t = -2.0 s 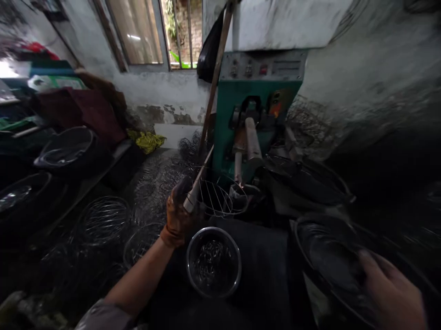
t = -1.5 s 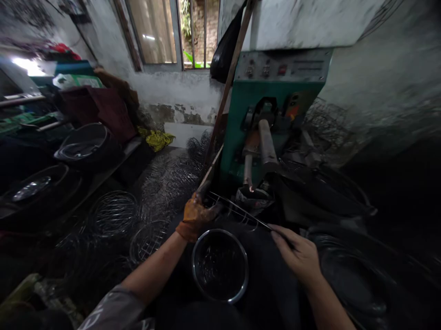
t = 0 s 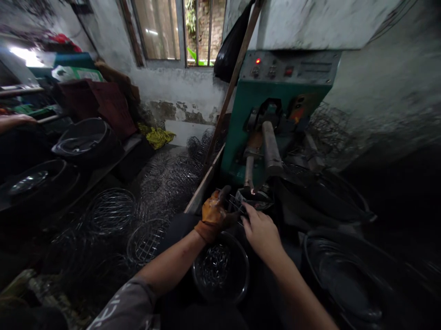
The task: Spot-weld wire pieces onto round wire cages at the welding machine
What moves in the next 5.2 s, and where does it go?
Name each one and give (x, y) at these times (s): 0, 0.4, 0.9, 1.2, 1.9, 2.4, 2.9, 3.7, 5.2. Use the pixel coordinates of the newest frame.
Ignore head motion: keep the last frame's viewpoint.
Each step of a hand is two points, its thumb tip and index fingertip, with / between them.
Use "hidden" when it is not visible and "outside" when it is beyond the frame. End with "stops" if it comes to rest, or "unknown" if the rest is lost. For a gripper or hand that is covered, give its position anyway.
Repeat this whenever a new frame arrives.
round wire cage: (238, 207) (240, 210) (240, 206) (247, 208) (251, 206) (249, 206) (251, 201) stops
left hand: (240, 211)/(229, 187) (237, 208)/(231, 188) (218, 207)/(226, 189) (220, 202)/(232, 189) (237, 206)/(239, 190) (236, 204)/(238, 196) (239, 201)/(238, 195) stops
right hand: (247, 215)/(241, 205) (251, 217)/(241, 207) (254, 212)/(249, 204) (255, 210)/(250, 201) (260, 201)/(256, 201) (259, 202)/(259, 204) (261, 198)/(260, 198) (263, 195)/(262, 198) (265, 195)/(263, 197)

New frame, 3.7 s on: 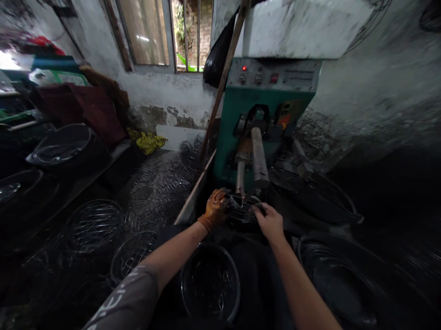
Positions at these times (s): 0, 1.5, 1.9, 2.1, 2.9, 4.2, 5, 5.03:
round wire cage: (241, 209) (242, 209) (245, 210) (244, 211) (231, 208) (236, 209) (245, 212) (245, 213)
left hand: (232, 211)/(230, 204) (233, 212)/(231, 204) (233, 213)/(232, 200) (228, 213)/(227, 199) (220, 209)/(218, 194) (220, 210)/(220, 193) (230, 213)/(231, 197) (228, 214)/(230, 198)
right hand: (253, 205)/(253, 208) (256, 206)/(254, 207) (267, 215)/(264, 207) (263, 213)/(259, 208) (252, 205)/(248, 199) (257, 208)/(251, 201) (265, 215)/(261, 210) (265, 214)/(260, 210)

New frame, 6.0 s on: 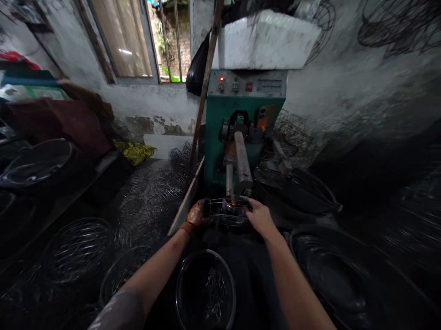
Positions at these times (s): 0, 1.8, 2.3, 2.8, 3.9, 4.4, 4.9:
round wire cage: (225, 212) (222, 211) (238, 211) (223, 211) (236, 213) (222, 211) (232, 213)
right hand: (249, 208)/(244, 200) (246, 207)/(239, 201) (254, 211)/(250, 207) (243, 207)/(238, 202) (255, 213)/(251, 211) (243, 206)/(239, 202) (257, 209)/(254, 200)

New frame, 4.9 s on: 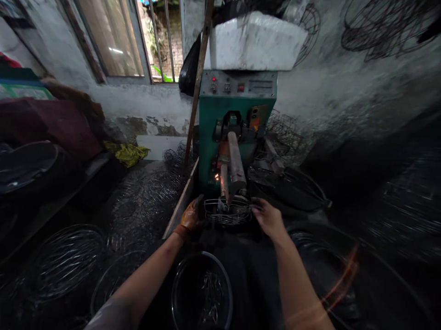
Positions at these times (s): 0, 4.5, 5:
round wire cage: (227, 212) (237, 216) (229, 209)
left hand: (208, 217)/(204, 196) (226, 221)/(226, 219) (224, 209)/(222, 210)
right hand: (252, 207)/(248, 198) (253, 216)/(247, 213) (236, 239)/(231, 236)

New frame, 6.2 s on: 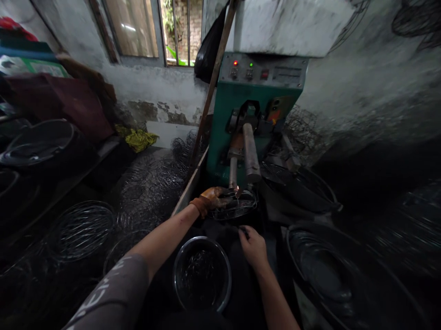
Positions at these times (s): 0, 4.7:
round wire cage: (235, 204) (221, 195)
left hand: (230, 202)/(231, 199) (205, 197)/(197, 192)
right hand: (240, 230)/(235, 229) (226, 218)/(227, 222)

